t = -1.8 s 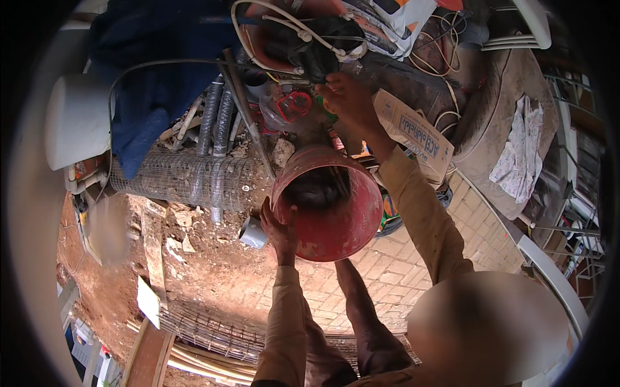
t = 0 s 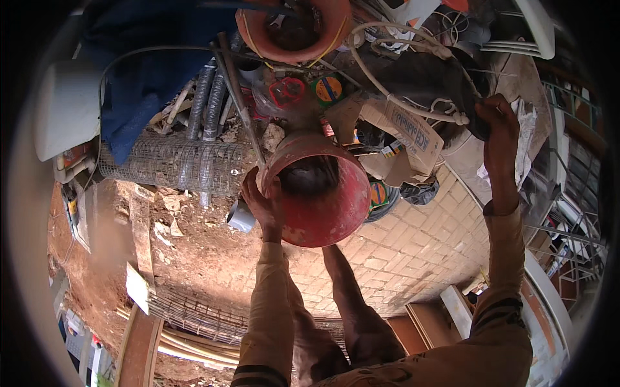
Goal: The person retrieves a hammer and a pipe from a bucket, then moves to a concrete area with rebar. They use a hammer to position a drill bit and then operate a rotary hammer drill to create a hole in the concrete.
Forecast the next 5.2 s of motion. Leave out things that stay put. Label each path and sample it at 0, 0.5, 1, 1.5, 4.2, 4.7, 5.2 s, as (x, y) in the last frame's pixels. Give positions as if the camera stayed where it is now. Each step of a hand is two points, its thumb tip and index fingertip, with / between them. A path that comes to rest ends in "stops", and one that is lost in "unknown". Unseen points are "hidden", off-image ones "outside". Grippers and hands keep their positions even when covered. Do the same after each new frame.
black bag bundled with white hoses: (428, 82) (452, 154) (455, 172) (444, 175) hidden hidden hidden
left hand: (276, 175)/(258, 166) (293, 34)/(291, 25) (295, 29)/(291, 24) (289, 40)/(286, 34) (267, 27)/(264, 22) (293, 34)/(297, 33) (316, 28)/(310, 17)
right hand: (481, 107)/(482, 107) (501, 194)/(500, 192) (493, 221)/(494, 220) (483, 221)/(487, 221) unknown

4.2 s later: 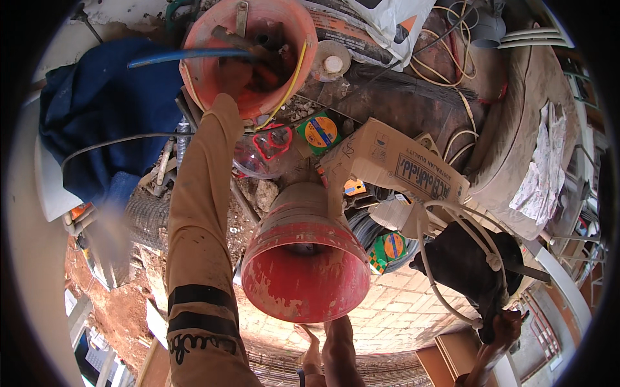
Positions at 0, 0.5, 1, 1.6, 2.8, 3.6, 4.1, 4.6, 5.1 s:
black bag bundled with white hoses: hidden hidden hidden (479, 257) (272, 73) stops
orange-handled chisel: hidden hidden hidden hidden (263, 336) (230, 324) (227, 325) (213, 337) (219, 349)
grey PVC elbow fitting: hidden hidden hidden (246, 65) (267, 351) (230, 342) (228, 343) (214, 355) (219, 363)
short white pipe with grey elbow: hidden hidden hidden hidden hidden hidden (238, 218) (237, 309) (288, 346)
left hand: (253, 68)/(249, 62) (277, 75)/(282, 71) (298, 63)/(292, 50) (261, 72)/(264, 69) (273, 352)/(277, 352) (236, 343)/(239, 341) (234, 345)/(237, 344) (223, 359)/(223, 355) (231, 367)/(230, 364)

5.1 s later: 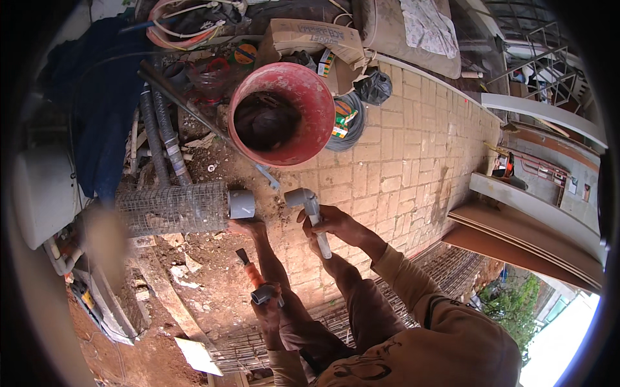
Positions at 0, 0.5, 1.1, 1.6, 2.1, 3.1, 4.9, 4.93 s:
orange-handled chisel: (253, 274) (317, 264) (324, 274) (259, 278) (264, 261) (264, 242) (335, 193) (332, 199)
grey PVC elbow fitting: (264, 294) (319, 285) (328, 296) (271, 301) (275, 282) (278, 265) (280, 235) (283, 234)
short white pipe with grey elbow: (314, 218) (303, 225) (326, 178) stops
left hand: (278, 287)/(276, 287) (331, 281)/(328, 280) (342, 297)/(337, 291) (286, 292)/(284, 292) (283, 274)/(288, 276) (289, 257)/(290, 257) (284, 233)/(293, 213) (282, 231)/(293, 210)
right hand: (318, 230)/(306, 218) (347, 243)/(342, 227) (381, 235)/(379, 226) (269, 131)/(273, 107) (271, 111)/(276, 97) (273, 154)/(269, 140) (325, 191)/(321, 195) (323, 199)/(317, 200)

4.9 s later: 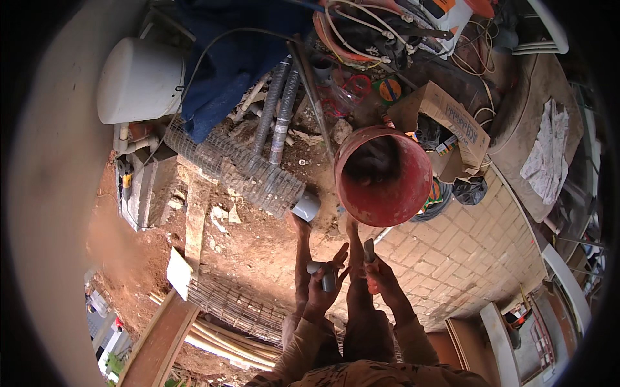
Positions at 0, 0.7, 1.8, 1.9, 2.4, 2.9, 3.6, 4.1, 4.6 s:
orange-handled chisel: (371, 269) (356, 259) (266, 246) (271, 245) (312, 245) (318, 272) (338, 286) (336, 288) (332, 291)
grey PVC elbow fitting: (323, 272) (325, 265) (254, 251) (251, 250) (277, 256) (299, 269) (314, 274) stops
small grey PVC fitting: hidden (336, 278) (266, 260) (264, 260) (287, 268) (311, 284) (322, 289) stops
left hand: (324, 271)/(342, 261) (329, 265)/(345, 258) (252, 252)/(270, 244) (246, 252)/(266, 247) (288, 261)/(297, 252) (309, 276)/(318, 264) (322, 276)/(336, 273) (322, 274)/(334, 276) (317, 276)/(329, 276)
right hand: (365, 266)/(361, 261) (359, 271)/(364, 260) (263, 253)/(266, 234) (264, 254)/(269, 235) (307, 255)/(313, 240) (327, 285)/(323, 258) (388, 384)/(369, 371) (367, 289)/(371, 272) (352, 278)/(353, 262)

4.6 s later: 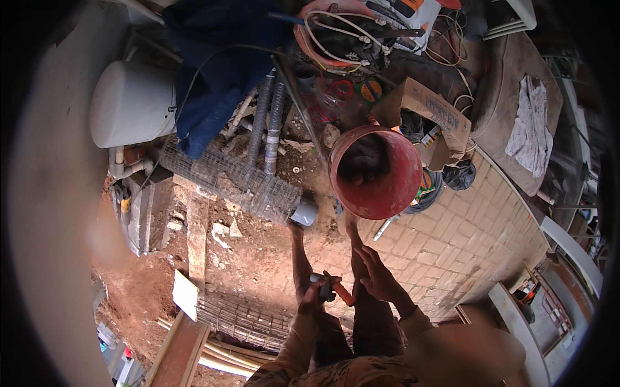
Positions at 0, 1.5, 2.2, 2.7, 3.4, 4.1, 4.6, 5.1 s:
orange-handled chisel: (341, 291) (306, 277) (284, 274) (238, 284) (256, 268) (255, 256) (260, 260) (266, 264)
grey PVC elbow fitting: (319, 281) (289, 270) (265, 270) (220, 287) (239, 272) (233, 265) (237, 268) (241, 271)
small grey PVC fitting: (328, 293) (298, 281) (275, 279) (232, 289) (251, 274) hidden hidden hidden
dark blue cloth: (221, 68) (298, 59) (307, 59) (323, 54) stops
long white PVC pipe: hidden hidden hidden hidden hidden (166, 56) (168, 56) (154, 61)
left hand: (324, 278)/(335, 278) (293, 269)/(305, 264) (268, 269)/(280, 261) (219, 285)/(232, 277) (239, 272)/(252, 262) (241, 255)/(252, 246) (263, 220)/(274, 216) (263, 219)/(272, 216)
right hand: (359, 274)/(357, 259) (322, 104)/(317, 94) (329, 135)/(330, 119) (291, 184)/(292, 177) (295, 166)/(290, 161) (191, 75)/(192, 65) (191, 71)/(185, 64) (185, 85)/(188, 81)

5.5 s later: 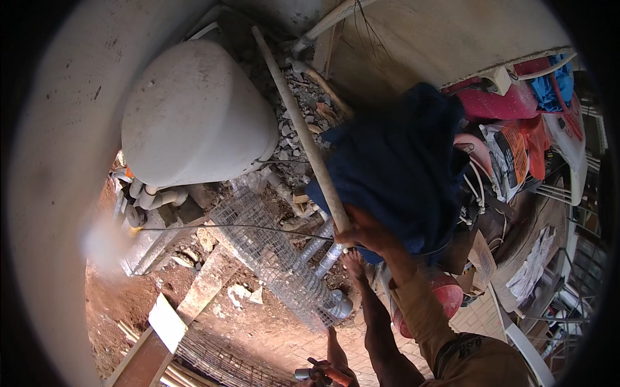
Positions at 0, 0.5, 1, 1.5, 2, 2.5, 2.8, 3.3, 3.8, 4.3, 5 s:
orange-handled chisel: (335, 374) (319, 379) outside outside outside outside outside outside hidden hidden hidden
grey PVC elbow fitting: (304, 373) (304, 367) (334, 385) outside outside outside outside outside outside outside hidden
long white PVC pipe: (304, 135) (381, 333) outside (441, 382) (447, 382) (442, 382) (416, 371) (415, 362) (423, 363) (424, 370) (470, 379)
left hand: (330, 348)/(333, 341) (321, 370)/(319, 365) outside outside outside outside outside outside outside outside outside
right hand: (336, 238)/(330, 219) (346, 358)/(351, 357) outside outside (415, 383)/outside outside outside/(377, 386) outside outside outside outside

